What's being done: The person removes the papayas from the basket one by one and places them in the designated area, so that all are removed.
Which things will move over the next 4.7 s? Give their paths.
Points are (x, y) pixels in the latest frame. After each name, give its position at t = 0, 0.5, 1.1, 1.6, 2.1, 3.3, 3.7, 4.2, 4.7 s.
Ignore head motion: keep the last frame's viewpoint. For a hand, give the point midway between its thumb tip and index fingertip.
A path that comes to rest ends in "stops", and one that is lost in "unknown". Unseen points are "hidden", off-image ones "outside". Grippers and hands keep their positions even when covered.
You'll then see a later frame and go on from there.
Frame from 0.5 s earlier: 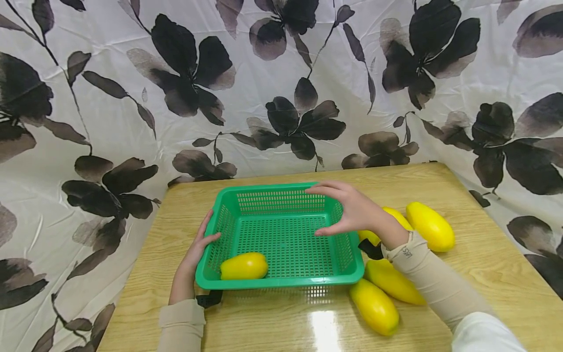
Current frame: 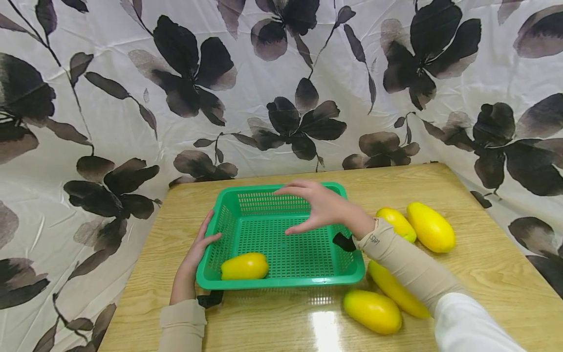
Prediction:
small yellow papaya: (245, 267) (245, 267) (245, 267) (245, 267) (243, 267) (244, 265) (245, 259) (250, 241) (269, 230)
right hand: (273, 214) (250, 222) (232, 236) (226, 256) (228, 267) (230, 268) (231, 262) (236, 245) (254, 234)

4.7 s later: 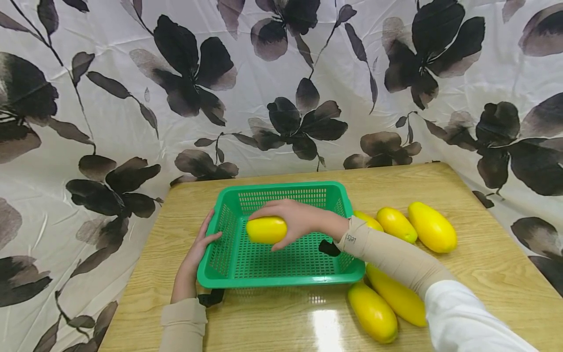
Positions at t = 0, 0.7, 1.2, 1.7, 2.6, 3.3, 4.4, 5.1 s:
small yellow papaya: (268, 230) (307, 224) (334, 221) (373, 223) (425, 234) (430, 251) (420, 259) (420, 261)
right hand: (254, 234) (290, 226) (316, 222) (352, 222) (403, 232) (409, 246) (401, 255) (406, 253)

